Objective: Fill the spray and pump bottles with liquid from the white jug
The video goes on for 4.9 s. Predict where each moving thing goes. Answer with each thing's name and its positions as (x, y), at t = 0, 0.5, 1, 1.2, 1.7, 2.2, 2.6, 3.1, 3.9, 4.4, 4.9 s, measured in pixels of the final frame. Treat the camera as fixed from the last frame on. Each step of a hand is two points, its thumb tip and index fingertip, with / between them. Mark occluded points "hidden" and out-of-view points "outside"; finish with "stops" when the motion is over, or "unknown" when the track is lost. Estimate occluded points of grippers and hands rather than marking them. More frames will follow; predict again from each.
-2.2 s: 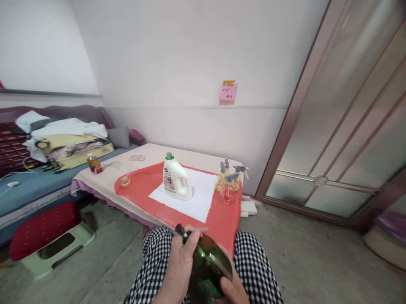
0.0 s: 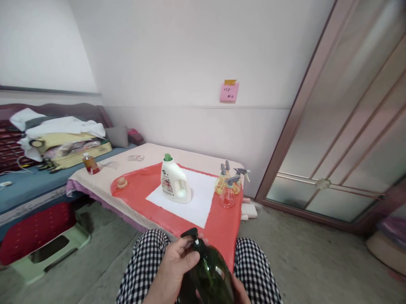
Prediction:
dark green bottle: (208, 277) (202, 263) (210, 216) (197, 178) (181, 157) (175, 154) (171, 149) (169, 149) (190, 168) (218, 247) (213, 246)
black pump head with tube: (192, 236) (177, 228) (169, 209) (169, 208) (168, 207) (167, 207) (167, 207) (167, 207) (167, 211) (159, 218) (185, 225)
left hand: (199, 253)/(200, 238) (186, 230)/(186, 225) (174, 205)/(174, 207) (176, 206)/(176, 208) (175, 204)/(176, 207) (173, 203)/(174, 207) (174, 204)/(174, 207) (173, 204)/(174, 207) (174, 208)/(174, 210) (168, 215)/(166, 217) (193, 225)/(195, 223)

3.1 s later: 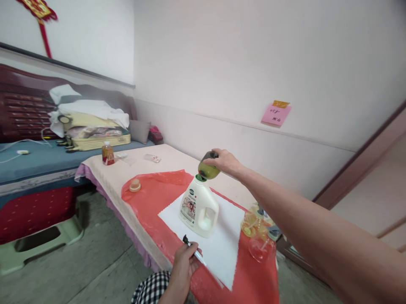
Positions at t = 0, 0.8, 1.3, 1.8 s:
dark green bottle: (209, 166) (237, 202) outside outside
black pump head with tube: (188, 242) (187, 247) (186, 269) outside
left hand: (198, 242)/(197, 245) (197, 246)/(195, 248) (199, 268)/(194, 268) outside
right hand: (204, 160)/(210, 154) (253, 201)/(243, 201) outside outside

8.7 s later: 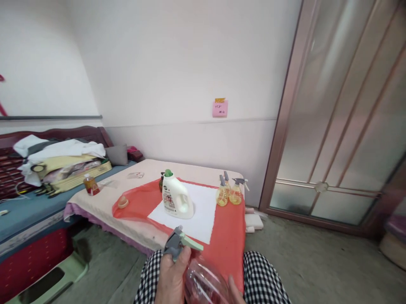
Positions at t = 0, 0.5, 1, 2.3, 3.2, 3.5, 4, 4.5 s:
clear pink bottle: (206, 285) (204, 274) (212, 233) (172, 163) (177, 166) (189, 179) (227, 255) (214, 254)
grey spray head with green trigger: (176, 242) (177, 241) (133, 228) (167, 235) (169, 238) (168, 236) (155, 230) (177, 229)
left hand: (186, 243)/(184, 233) (186, 241)/(189, 243) (144, 224)/(149, 229) (174, 235)/(173, 234) (175, 235)/(179, 238) (175, 235)/(177, 242) (164, 227)/(167, 232) (181, 228)/(188, 232)

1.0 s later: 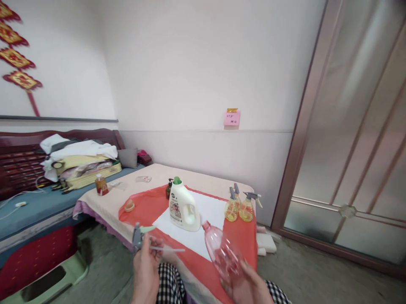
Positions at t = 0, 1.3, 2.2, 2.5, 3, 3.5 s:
clear pink bottle: (222, 253) (182, 170) (187, 174) (198, 189) (238, 281) (223, 279)
grey spray head with green trigger: (139, 236) (172, 248) (174, 251) (173, 249) (160, 241) (183, 242)
left hand: (150, 233)/(155, 239) (180, 249)/(178, 248) (180, 249)/(184, 253) (180, 249)/(181, 257) (170, 238)/(171, 244) (188, 242)/(195, 248)
right hand: (237, 248)/(228, 239) (181, 163)/(185, 158) (189, 166)/(193, 164) (208, 185)/(205, 188) (258, 280)/(250, 271) (244, 286)/(240, 270)

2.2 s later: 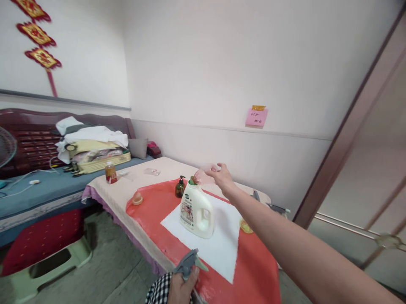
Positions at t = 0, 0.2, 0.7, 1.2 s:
clear pink bottle: (207, 175) (219, 194) outside outside
grey spray head with green trigger: (188, 263) (187, 261) (174, 250) (203, 260)
left hand: (197, 264)/(198, 267) (196, 264)/(195, 271) (185, 249)/(186, 255) (210, 261)/(216, 268)
right hand: (211, 166)/(215, 164) (232, 192)/(228, 195) outside outside

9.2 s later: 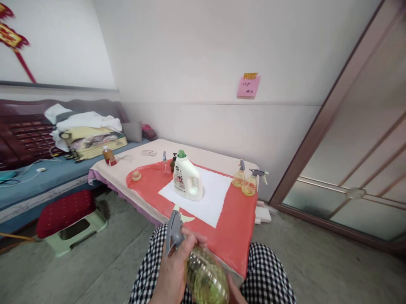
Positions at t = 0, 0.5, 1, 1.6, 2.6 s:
clear yellow bottle: (207, 278) (215, 271) (205, 205) (199, 160) (184, 145)
grey spray head with pale yellow trigger: (174, 231) (149, 214) (171, 213) (176, 216) (175, 217)
left hand: (190, 232)/(194, 238) (164, 214)/(169, 221) (183, 210)/(182, 215) (185, 213)/(186, 220) (182, 214)/(185, 222)

